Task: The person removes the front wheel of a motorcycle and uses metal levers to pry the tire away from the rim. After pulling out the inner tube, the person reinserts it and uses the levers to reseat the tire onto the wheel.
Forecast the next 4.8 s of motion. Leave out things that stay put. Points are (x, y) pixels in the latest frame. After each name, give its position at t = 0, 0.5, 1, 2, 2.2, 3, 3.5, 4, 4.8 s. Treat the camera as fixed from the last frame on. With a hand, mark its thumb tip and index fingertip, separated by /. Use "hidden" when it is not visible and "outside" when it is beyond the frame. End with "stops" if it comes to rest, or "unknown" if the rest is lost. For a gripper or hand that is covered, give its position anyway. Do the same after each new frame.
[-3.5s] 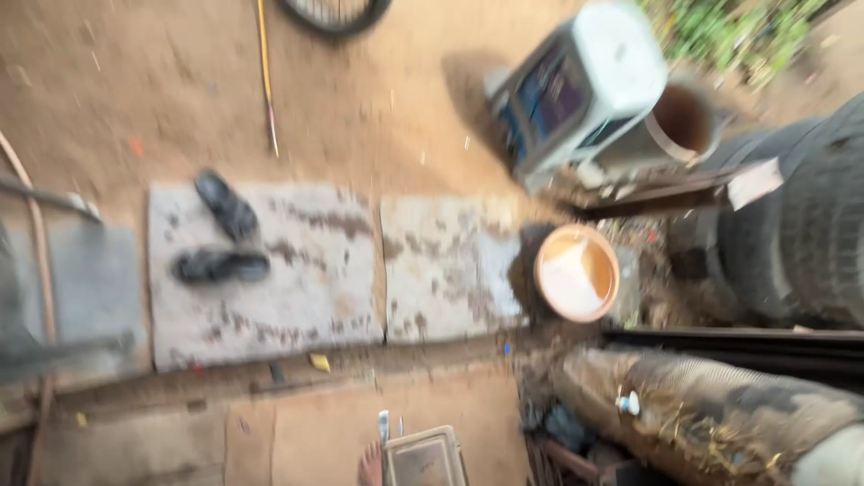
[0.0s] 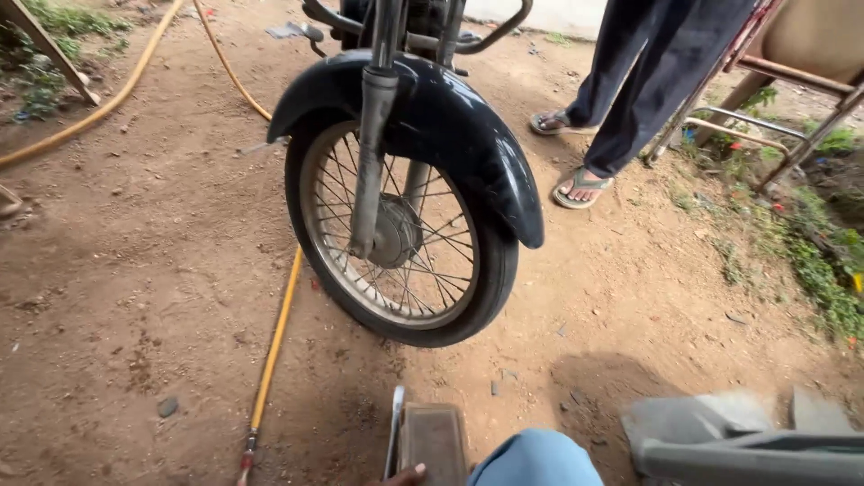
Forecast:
straight flat-tipped tire lever: (394, 435) (461, 397) (555, 346) (479, 378) (464, 357) (413, 284) (392, 287) (374, 275) (405, 342)
tire lever with looped end: hidden hidden (547, 335) hidden hidden (409, 277) (397, 278) (380, 262) (408, 336)
spoked motorcycle front wheel: (398, 229) (398, 229) (398, 229) (381, 215) (372, 224) (328, 192) (351, 187) (382, 179) (338, 195)

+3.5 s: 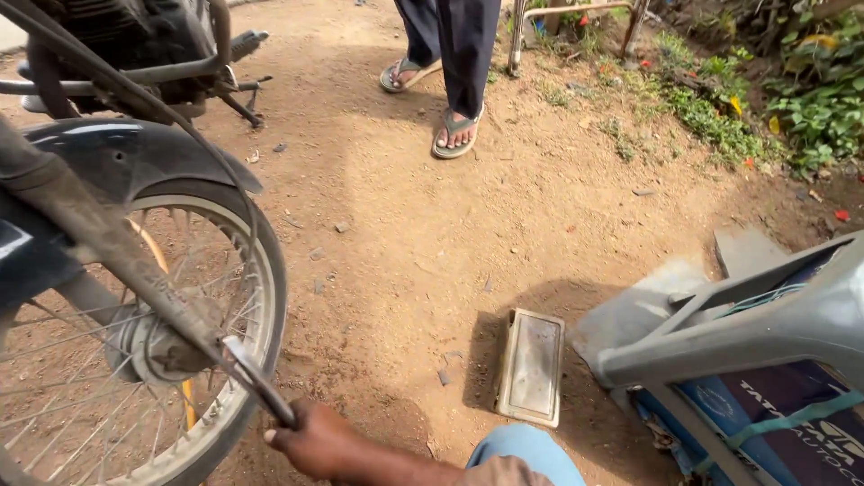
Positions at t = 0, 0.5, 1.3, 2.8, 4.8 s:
straight flat-tipped tire lever: (274, 400) (254, 391) (313, 467) (468, 364) (426, 345)
tire lever with looped end: (263, 400) (239, 389) (303, 455) (482, 365) (455, 337)
spoked motorcycle front wheel: (142, 340) (154, 330) (149, 341) (103, 367) (61, 350)
left hand: outside outside (64, 412)/outside outside (198, 278)/(159, 284)
right hand: (267, 438)/(285, 436) (247, 435)/(267, 430) (285, 468)/(298, 456) (463, 344)/(467, 347) unknown

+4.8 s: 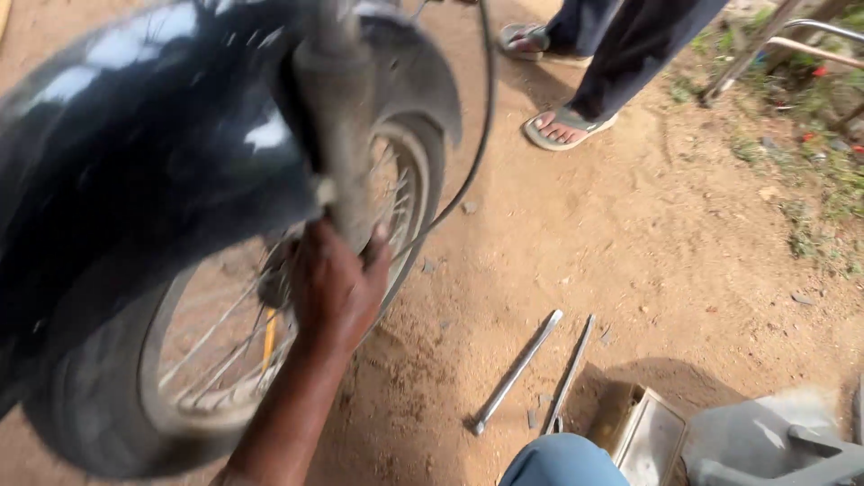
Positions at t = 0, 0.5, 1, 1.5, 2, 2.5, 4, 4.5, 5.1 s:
spoked motorcycle front wheel: (257, 281) (272, 273) (274, 267) (291, 270) (273, 259) (248, 264) (258, 281) (265, 260) (272, 274)
left hand: (378, 238)/(334, 226) (367, 246)/(327, 234) (350, 238)/(313, 219) (198, 385)/(146, 394) (136, 351)/(96, 336) (61, 384)/(5, 409) (108, 437)/(59, 397) (136, 430)/(29, 418) (133, 451)/(24, 441)

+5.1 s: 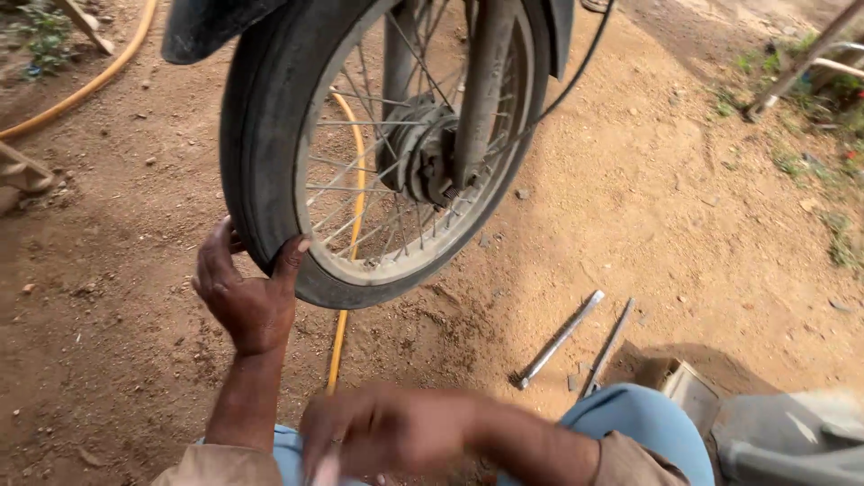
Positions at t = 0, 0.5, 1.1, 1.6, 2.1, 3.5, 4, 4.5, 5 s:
left hand: (309, 241)/(235, 221) (314, 233)/(231, 218) (381, 287)/(361, 267) (380, 292)/(359, 268) (379, 291)/(356, 265) (380, 299)/(358, 273) (381, 297)/(358, 271) (379, 298)/(359, 271) (381, 273)/(371, 255)
right hand: (340, 434)/(320, 430) (402, 239)/(402, 243) (395, 240)/(397, 247) (395, 244)/(395, 250) (389, 241)/(393, 248) (388, 242)/(392, 249) (382, 260)/(380, 253) (385, 250)/(385, 241) (386, 241)/(390, 250)

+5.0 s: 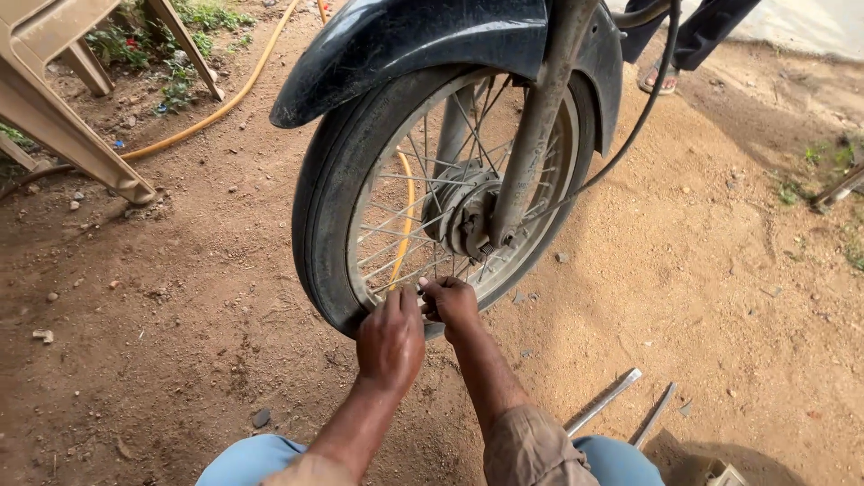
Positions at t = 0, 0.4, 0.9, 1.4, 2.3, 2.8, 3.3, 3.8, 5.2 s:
left hand: (414, 309)/(407, 290) (406, 289)/(402, 293) (409, 293)/(404, 289) (413, 295)/(406, 290) (414, 296)/(404, 278) (408, 306)/(400, 285) (404, 298)/(401, 283) (407, 299)/(400, 290) (422, 282)/(415, 272)
right hand: (422, 280)/(425, 289) (419, 280)/(423, 291) (419, 276)/(421, 285) (419, 282)/(419, 285) (413, 277)/(426, 280) (414, 291)/(421, 285) (418, 286)/(419, 279) (420, 287)/(415, 291) (514, 215)/(507, 231)

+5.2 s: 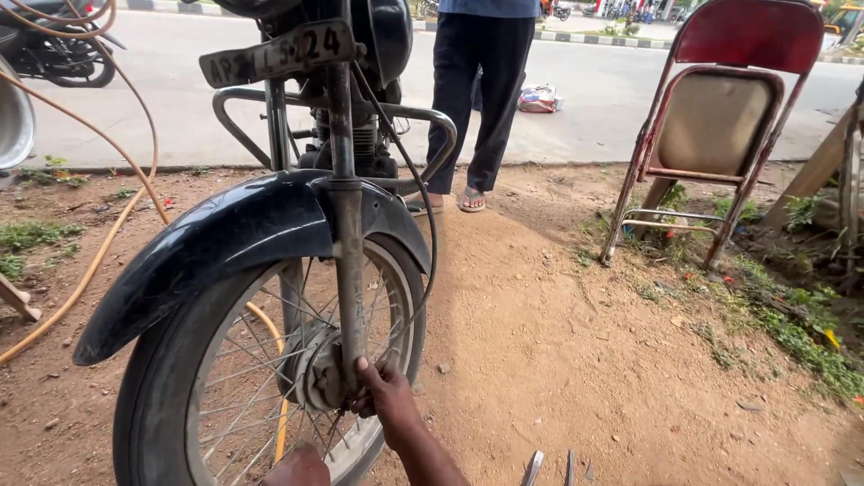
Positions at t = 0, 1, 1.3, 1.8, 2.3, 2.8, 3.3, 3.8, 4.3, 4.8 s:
straight flat-tipped tire lever: (532, 471) (532, 471) (532, 471) (532, 471) (507, 484) outside outside outside outside outside
left hand: (310, 454)/(301, 446) (330, 450)/(325, 455) (328, 451)/(325, 454) outside outside outside outside outside outside outside
right hand: (364, 357)/(366, 372) (361, 358)/(362, 374) (367, 353)/(367, 370) outside outside outside outside outside outside outside

